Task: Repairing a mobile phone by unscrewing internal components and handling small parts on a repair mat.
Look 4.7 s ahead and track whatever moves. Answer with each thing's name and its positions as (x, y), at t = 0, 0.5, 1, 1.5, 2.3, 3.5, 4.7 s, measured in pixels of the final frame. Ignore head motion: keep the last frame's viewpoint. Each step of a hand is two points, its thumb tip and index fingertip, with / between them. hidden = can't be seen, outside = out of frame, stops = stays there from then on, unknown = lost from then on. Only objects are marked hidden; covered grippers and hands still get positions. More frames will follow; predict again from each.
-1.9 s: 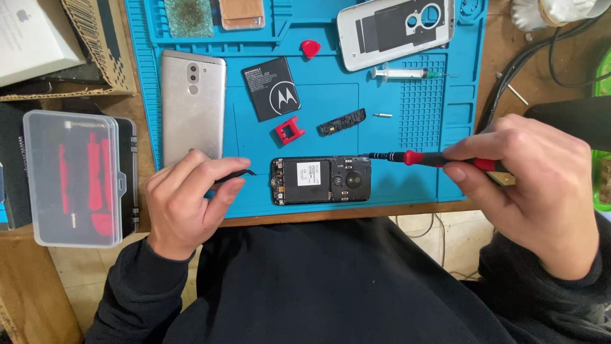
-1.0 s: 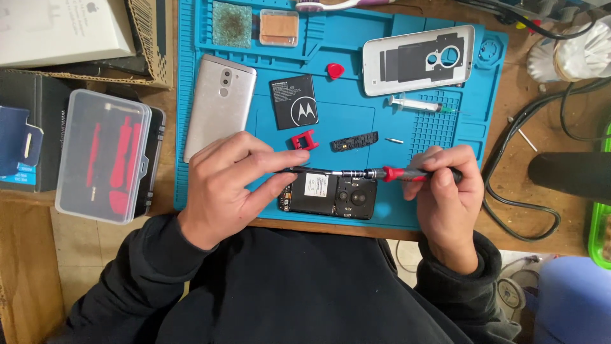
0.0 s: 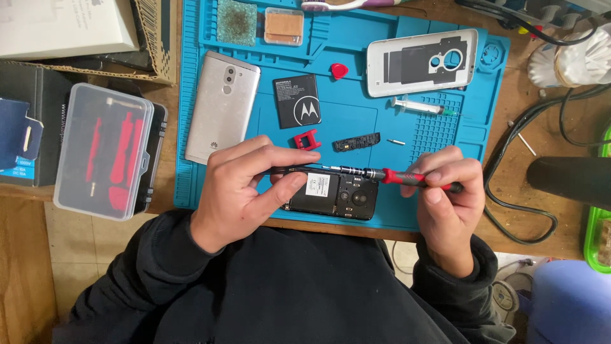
red and black precision screwdriver: (394, 177) (394, 176) (393, 177) (390, 177) (397, 174) (452, 161) (436, 158)
black tweezers: (289, 169) (288, 170) (283, 167) (284, 170) (270, 160) hidden hidden
left hand: (302, 175)/(312, 158) (301, 174)/(313, 160) (295, 171)/(305, 160) (299, 177)/(307, 161) (285, 159)/(295, 152) (345, 157)/(329, 161) (289, 139)/(280, 137)
right hand: (431, 190)/(434, 183) (431, 190)/(432, 183) (431, 191)/(432, 184) (429, 192)/(430, 185) (432, 188)/(435, 181) (485, 184)/(486, 181) (467, 179)/(470, 176)

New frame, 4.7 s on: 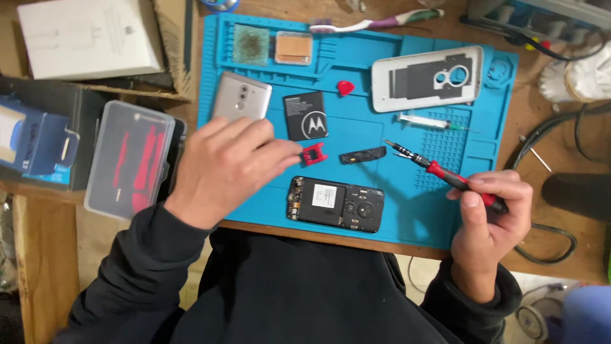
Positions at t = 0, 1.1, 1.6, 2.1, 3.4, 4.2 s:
red and black precision screwdriver: (442, 173) (464, 184) (490, 177) (483, 198) (488, 240) (449, 246)
left hand: (297, 153)/(287, 151) (251, 175)/(271, 162) (247, 176)/(264, 169) (272, 164)/(279, 158) (308, 221)/(296, 173) (319, 215)/(301, 170)
right hand: (473, 194)/(477, 191) (510, 194)/(517, 190) (529, 195)/(559, 202) (536, 211)/(558, 211) (495, 248)/(539, 264) (461, 249)/(480, 272)

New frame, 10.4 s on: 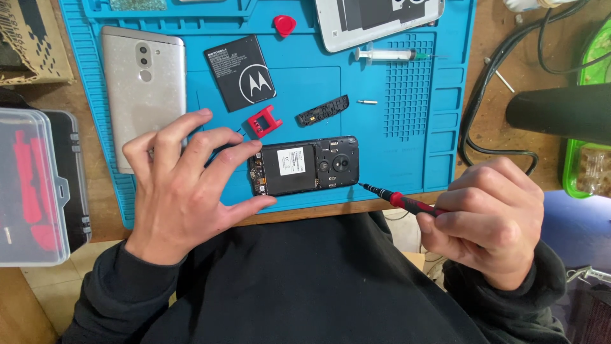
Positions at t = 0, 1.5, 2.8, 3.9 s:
red and black precision screwdriver: (411, 204) (387, 216) (390, 208) (388, 207)
right hand: (420, 215)/(443, 228) (400, 233)/(354, 203) (380, 227)/(399, 205) (388, 241)/(392, 204)

